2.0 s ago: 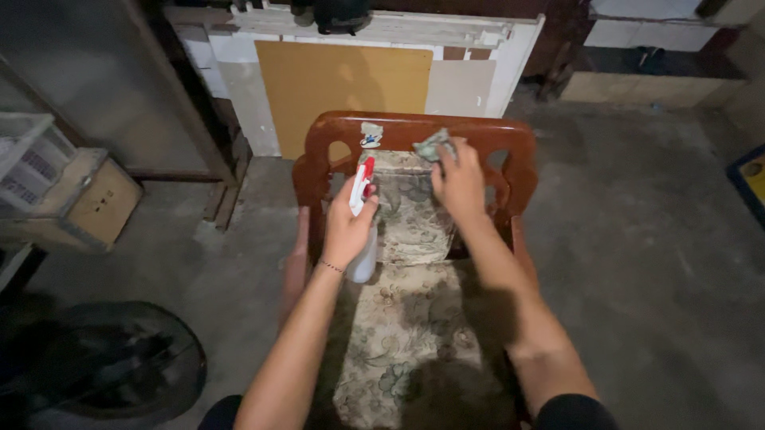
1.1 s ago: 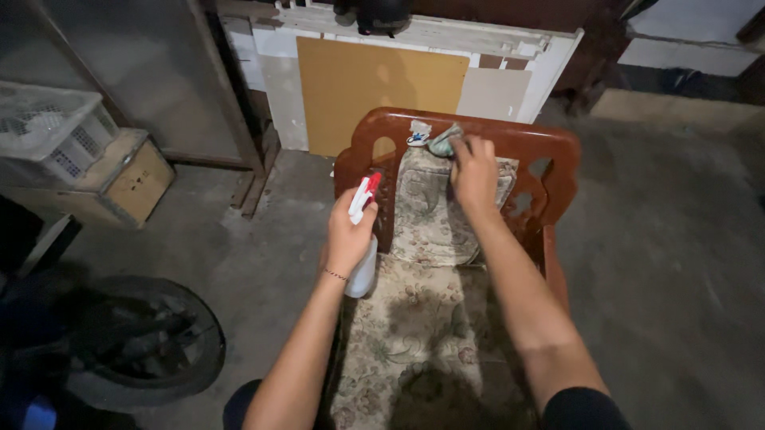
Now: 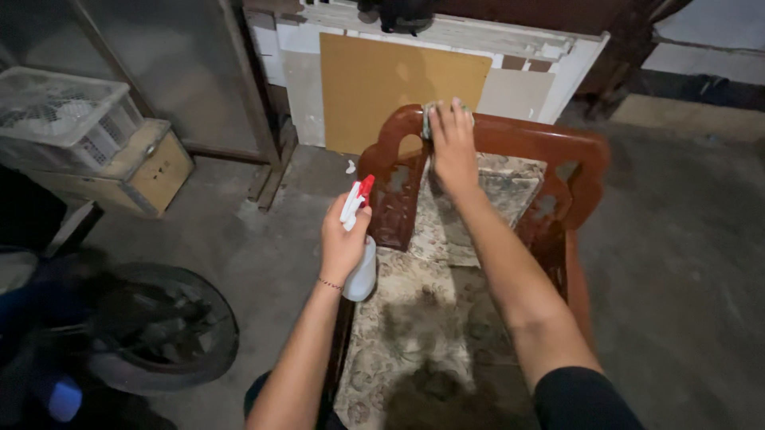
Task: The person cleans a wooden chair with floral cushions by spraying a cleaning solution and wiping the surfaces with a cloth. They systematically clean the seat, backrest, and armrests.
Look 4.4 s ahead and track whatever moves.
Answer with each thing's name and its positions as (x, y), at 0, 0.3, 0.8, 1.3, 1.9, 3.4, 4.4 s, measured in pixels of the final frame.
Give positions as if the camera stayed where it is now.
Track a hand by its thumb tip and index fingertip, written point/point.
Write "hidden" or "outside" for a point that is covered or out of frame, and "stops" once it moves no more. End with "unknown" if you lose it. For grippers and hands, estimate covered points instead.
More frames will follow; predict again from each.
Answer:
white spray bottle with red nozzle: (360, 242) (347, 242) (343, 244) (335, 245) (327, 249) (309, 255) (420, 240)
green checked cleaning cloth: (440, 119) (430, 127) (405, 125) (408, 116) (404, 128) (361, 185) (553, 139)
left hand: (367, 210)/(362, 197) (354, 209)/(351, 197) (351, 211)/(348, 199) (340, 211)/(338, 199) (334, 217)/(333, 208) (315, 227)/(313, 215) (432, 212)/(431, 200)
right hand: (439, 138)/(432, 107) (426, 164)/(422, 129) (413, 150)/(398, 124) (408, 151)/(412, 109) (410, 148)/(401, 119) (365, 208)/(355, 186) (538, 174)/(561, 137)

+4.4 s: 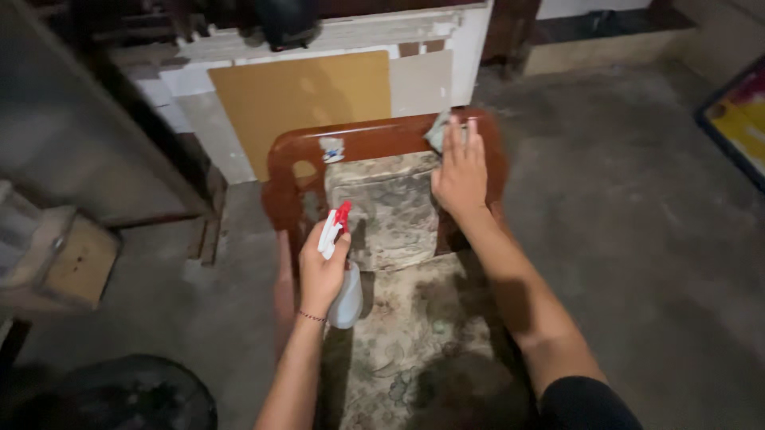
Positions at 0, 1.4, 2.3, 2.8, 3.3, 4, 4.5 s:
white spray bottle with red nozzle: (342, 268) (375, 270) (374, 271) (370, 275) (369, 277) (376, 277) (370, 284)
green checked cleaning cloth: (445, 131) (494, 172) (462, 134) (450, 181) (463, 163) (457, 175) (468, 191)
left hand: (346, 236)/(343, 224) (385, 241)/(385, 233) (382, 240)/(382, 231) (379, 244)/(379, 236) (376, 248)/(374, 238) (384, 250)/(383, 238) (378, 254)/(377, 243)
right hand: (443, 168)/(450, 128) (485, 181)/(498, 166) (453, 164)/(461, 126) (446, 208)/(440, 187) (455, 192)/(463, 160) (459, 204)/(460, 171) (459, 216)/(463, 184)

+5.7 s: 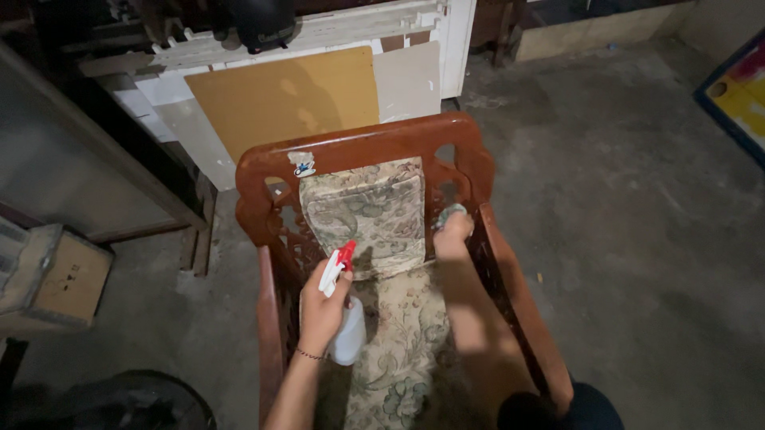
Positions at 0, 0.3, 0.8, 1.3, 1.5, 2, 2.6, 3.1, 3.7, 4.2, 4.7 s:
white spray bottle with red nozzle: (344, 303) (360, 292) (371, 279) (349, 303) (345, 302) (353, 261) (341, 253) (338, 252) (332, 257) (310, 289) (292, 301)
green checked cleaning cloth: (452, 216) (455, 162) (438, 197) (432, 254) (434, 249) (431, 164) (415, 133) (400, 138) (391, 152) (346, 158) (390, 144)
left hand: (349, 274)/(349, 264) (368, 262)/(366, 247) (380, 249)/(378, 235) (354, 270)/(353, 255) (352, 271)/(352, 260) (358, 228)/(355, 214) (341, 218)/(340, 208) (341, 216)/(338, 208) (331, 221)/(326, 211) (308, 255)/(304, 244) (289, 271)/(283, 253)
right hand: (449, 206)/(458, 201) (446, 178)/(468, 154) (428, 227)/(425, 201) (426, 246)/(430, 234) (425, 235)/(427, 227) (415, 184)/(425, 166) (408, 159)/(406, 133) (404, 163)/(398, 133) (404, 178)/(391, 152) (345, 185)/(339, 160) (393, 169)/(388, 141)

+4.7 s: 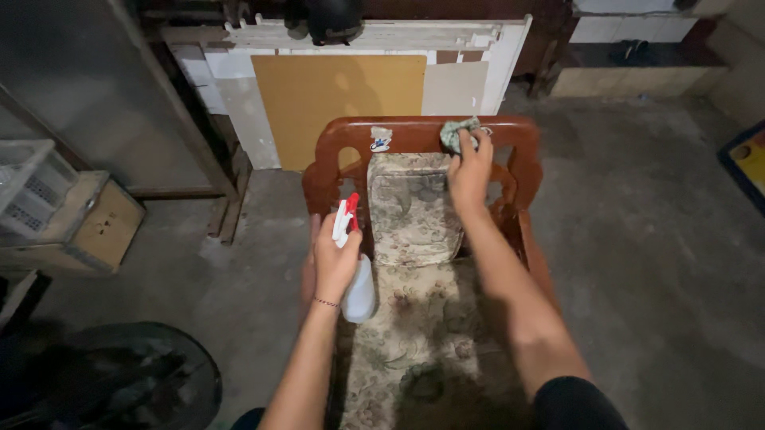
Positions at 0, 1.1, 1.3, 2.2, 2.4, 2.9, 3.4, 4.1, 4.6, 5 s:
white spray bottle with red nozzle: (355, 259) (334, 243) (338, 247) (325, 255) (318, 257) (303, 261) (288, 268) (272, 280) (276, 279) (286, 273)
green checked cleaning cloth: (461, 135) (408, 142) (383, 141) (360, 155) (374, 154) (354, 135) (316, 164) (310, 182) (314, 207) (320, 185)
left hand: (357, 231)/(353, 215) (336, 209)/(334, 201) (336, 213)/(336, 206) (323, 221)/(322, 213) (315, 224)/(315, 214) (301, 227)/(301, 218) (283, 236)/(284, 226) (267, 246)/(268, 235) (274, 247)/(275, 237) (285, 241)/(284, 228)
right hand: (459, 159)/(461, 132) (415, 169)/(406, 144) (394, 170)/(382, 143) (372, 175)/(358, 156) (385, 172)/(372, 153) (362, 160)/(350, 134) (322, 185)/(313, 163) (334, 200)/(314, 177) (332, 225)/(311, 207) (340, 203)/(320, 181)

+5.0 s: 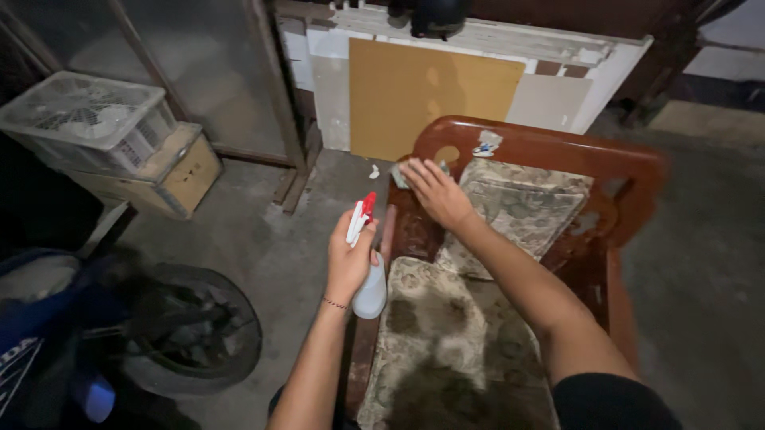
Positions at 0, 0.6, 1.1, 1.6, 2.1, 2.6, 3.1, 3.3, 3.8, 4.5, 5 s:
white spray bottle with red nozzle: (367, 257) (424, 265) (484, 271) (504, 278) (496, 277) (486, 277) (483, 277) (483, 281) (479, 280) (535, 275) (518, 281)
green checked cleaning cloth: (406, 173) (524, 150) (620, 154) (622, 205) (619, 203) (591, 179) (551, 257) (550, 268) (532, 263) (620, 185) (580, 220)
left hand: (372, 224)/(371, 212) (432, 230)/(432, 217) (502, 241)/(502, 228) (521, 249)/(522, 236) (512, 246)/(513, 234) (504, 247)/(504, 235) (498, 250)/(499, 237) (496, 251)/(497, 239) (498, 251)/(501, 243) (557, 249)/(557, 237) (537, 255)/(539, 243)
right hand: (422, 195)/(408, 169) (533, 174)/(541, 135) (615, 171)/(650, 139) (595, 214)/(648, 211) (590, 205)/(631, 206) (582, 204)/(587, 175) (543, 271)/(545, 256) (533, 279)/(536, 276) (530, 249)/(524, 249) (601, 208)/(617, 179) (569, 243)/(578, 220)

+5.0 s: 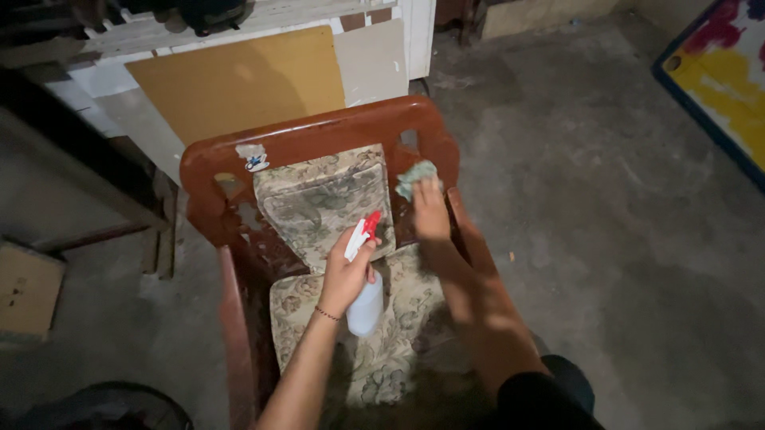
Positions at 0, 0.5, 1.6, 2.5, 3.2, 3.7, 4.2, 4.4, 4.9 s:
white spray bottle with red nozzle: (363, 275) (348, 289) (353, 299) (411, 293) (420, 277) (418, 281) (407, 303) (414, 313) (425, 346)
green checked cleaning cloth: (418, 180) (412, 221) (429, 218) (455, 218) (453, 207) (459, 221) (449, 213) (458, 237) (484, 302)
left hand: (370, 243)/(371, 228) (355, 255)/(360, 246) (358, 266)/(364, 259) (428, 260)/(427, 252) (434, 243)/(434, 240) (428, 248)/(427, 243) (419, 270)/(418, 259) (424, 277)/(423, 267) (439, 311)/(439, 302)
right hand: (418, 205)/(416, 182) (405, 227)/(413, 206) (417, 206)/(433, 198) (455, 237)/(456, 212) (455, 223)/(462, 200) (466, 236)/(472, 215) (453, 228)/(450, 203) (459, 252)/(460, 228) (478, 320)/(484, 295)

